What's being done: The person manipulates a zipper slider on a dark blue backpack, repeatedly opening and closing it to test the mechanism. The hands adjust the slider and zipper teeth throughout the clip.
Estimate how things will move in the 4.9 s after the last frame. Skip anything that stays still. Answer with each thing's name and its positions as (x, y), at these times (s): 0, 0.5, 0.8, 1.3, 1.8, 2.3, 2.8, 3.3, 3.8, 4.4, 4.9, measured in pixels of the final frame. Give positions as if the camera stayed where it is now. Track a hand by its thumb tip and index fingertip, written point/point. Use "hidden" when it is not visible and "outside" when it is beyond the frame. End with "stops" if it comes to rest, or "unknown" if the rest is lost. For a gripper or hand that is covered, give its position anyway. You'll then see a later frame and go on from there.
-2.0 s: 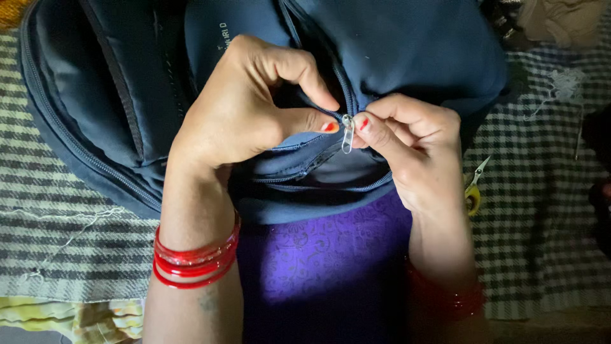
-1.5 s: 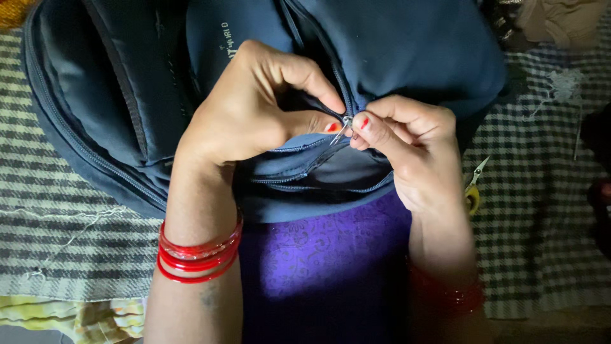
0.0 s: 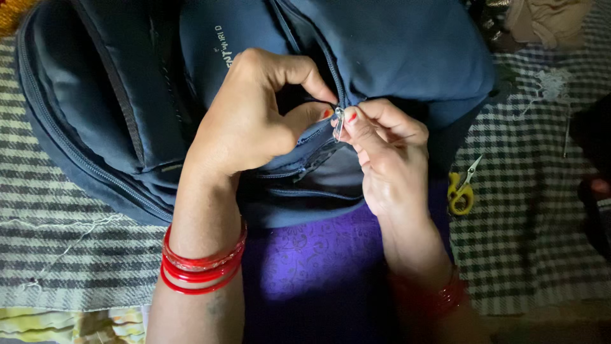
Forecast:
silver zipper slider: (339, 119) (341, 127) (338, 131) (341, 134) (341, 111) (338, 112) (339, 114) (337, 113) (340, 115) (334, 114) (334, 114)
left hand: (320, 113)/(326, 103) (321, 116)/(331, 107) (328, 120)/(329, 107) (332, 137)/(347, 115) (337, 120)/(336, 112) (333, 115)/(332, 110) (330, 117)/(330, 113) (330, 119)/(328, 114) (336, 117)/(320, 113) (328, 121)/(313, 115) (331, 121)/(316, 117)
right hand: (353, 113)/(346, 115) (360, 118)/(347, 122) (358, 121)/(354, 116) (356, 119)/(351, 119) (356, 115)/(350, 116) (349, 133)/(348, 118) (342, 133)/(346, 128) (337, 131)/(337, 137) (343, 131)/(345, 141) (331, 141)/(335, 135) (327, 133)/(334, 140)

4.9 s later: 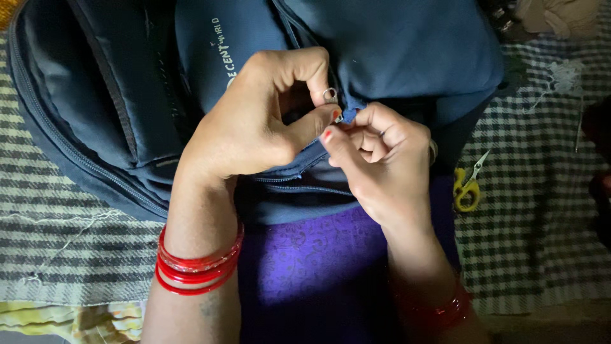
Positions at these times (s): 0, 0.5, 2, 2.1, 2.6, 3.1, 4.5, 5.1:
left hand: (332, 117)/(316, 112) (331, 114)/(312, 113) (332, 115)/(315, 115) (334, 114)/(316, 114) (330, 116)/(316, 116) (327, 121)/(309, 120) (327, 117)/(304, 116) (332, 97)/(311, 108)
right hand: (328, 129)/(335, 136) (328, 126)/(335, 129) (331, 126)/(334, 136) (336, 131)/(338, 135) (329, 137)/(337, 133) (330, 128)/(335, 137) (341, 126)/(345, 127) (350, 138)/(362, 136)

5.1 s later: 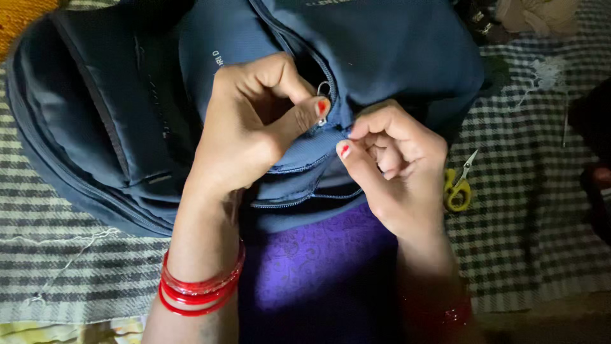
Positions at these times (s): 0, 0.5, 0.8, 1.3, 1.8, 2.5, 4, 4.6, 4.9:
silver zipper slider: (323, 107) (343, 109) (345, 101) (357, 119) (347, 124) (351, 116) (326, 163) (316, 159) (319, 164)
left hand: (324, 106)/(303, 118) (345, 103)/(331, 111) (357, 111)/(330, 101) (337, 141)/(338, 101) (350, 139)/(344, 96) (335, 142)/(335, 130) (327, 185)/(322, 193) (317, 182)/(315, 189) (319, 180)/(318, 187)
right hand: (343, 145)/(354, 143) (380, 133)/(366, 138) (369, 137)/(367, 136) (361, 128)/(357, 131) (353, 124)/(357, 111) (360, 120)/(364, 116) (337, 154)/(336, 149) (328, 149)/(326, 144) (331, 158)/(333, 154)

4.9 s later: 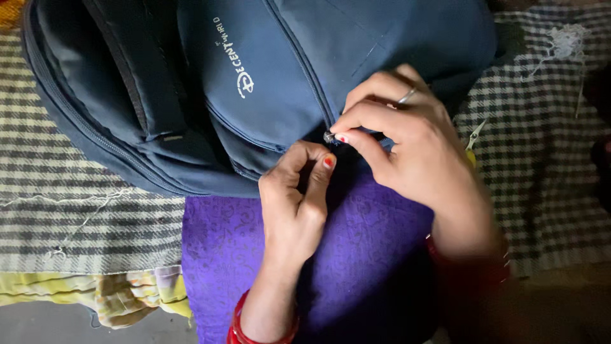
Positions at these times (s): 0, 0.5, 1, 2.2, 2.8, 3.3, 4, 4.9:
silver zipper slider: (330, 138) (326, 131) (322, 131) (324, 125) (319, 127) (329, 136) (336, 133) (335, 129)
dark blue backpack: (256, 73) (248, 80) (243, 87) (243, 82) (241, 82) (240, 81) (243, 79) (236, 76)
left hand: (328, 156)/(327, 163) (330, 153)/(324, 158) (326, 139)/(329, 140) (327, 140)/(327, 150) (328, 148)/(330, 153) (330, 150)/(330, 152) (333, 156)/(330, 154) (335, 161)/(332, 155)
right hand: (343, 132)/(346, 128) (333, 122)/(340, 124) (326, 125)/(328, 120) (337, 119)/(331, 115) (336, 124)/(328, 120) (341, 131)/(340, 128) stops

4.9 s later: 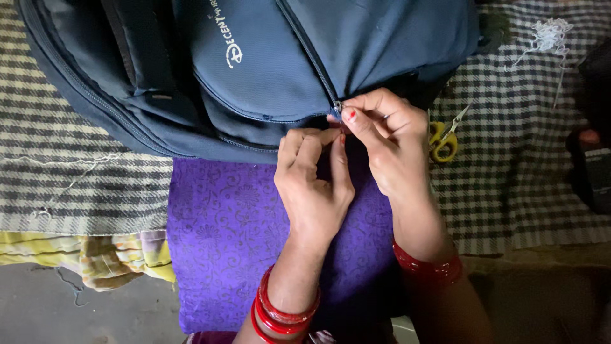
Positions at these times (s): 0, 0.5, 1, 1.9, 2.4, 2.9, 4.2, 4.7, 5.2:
silver zipper slider: (339, 107) (340, 122) (342, 110) (342, 109) (346, 105) (343, 113) (342, 112) (341, 118) (353, 115)
dark blue backpack: (244, 46) (245, 52) (249, 47) (250, 46) (244, 47) (249, 49) (250, 47) (252, 49) (256, 56)
left hand: (339, 138)/(336, 132) (337, 140)/(334, 137) (341, 137)/(337, 137) (344, 145)/(342, 143) (322, 117)/(325, 88) (327, 115)/(322, 104) (331, 121)/(332, 109) (329, 125)/(332, 122) (318, 115)/(321, 109)
right hand: (350, 110)/(347, 109) (349, 125)/(349, 122) (352, 114)/(353, 114) (347, 115)/(352, 113) (358, 112)/(359, 104) (344, 129)/(342, 96) (387, 111)/(376, 107) (344, 92)/(358, 83) (364, 105)/(363, 96)

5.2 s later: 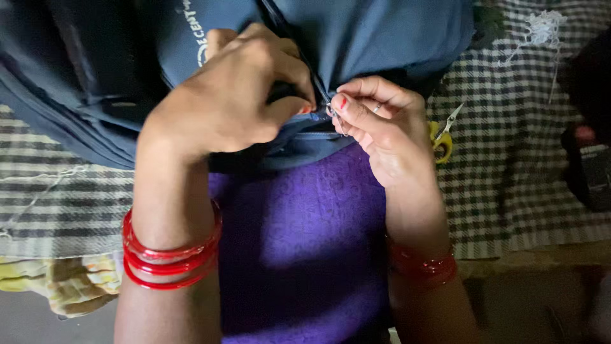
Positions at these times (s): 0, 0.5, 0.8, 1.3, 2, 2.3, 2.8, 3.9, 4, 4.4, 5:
left hand: (293, 114)/(297, 107) (303, 115)/(301, 103) (308, 107)/(303, 103) (309, 104)/(307, 100) (316, 109)/(314, 100) (318, 105)/(309, 95) (319, 105)/(317, 95) (320, 115)/(331, 99) (319, 114)/(330, 100) (320, 108)/(333, 88) (319, 112)/(331, 93)
right hand: (343, 101)/(342, 91) (344, 106)/(345, 93) (349, 106)/(350, 93) (349, 108)/(351, 92) (350, 107)/(350, 94) (350, 106)/(350, 93) (349, 102)/(350, 90) (346, 100)/(347, 93) (345, 100)/(346, 94) (349, 96)/(348, 84) (336, 119)/(344, 90)

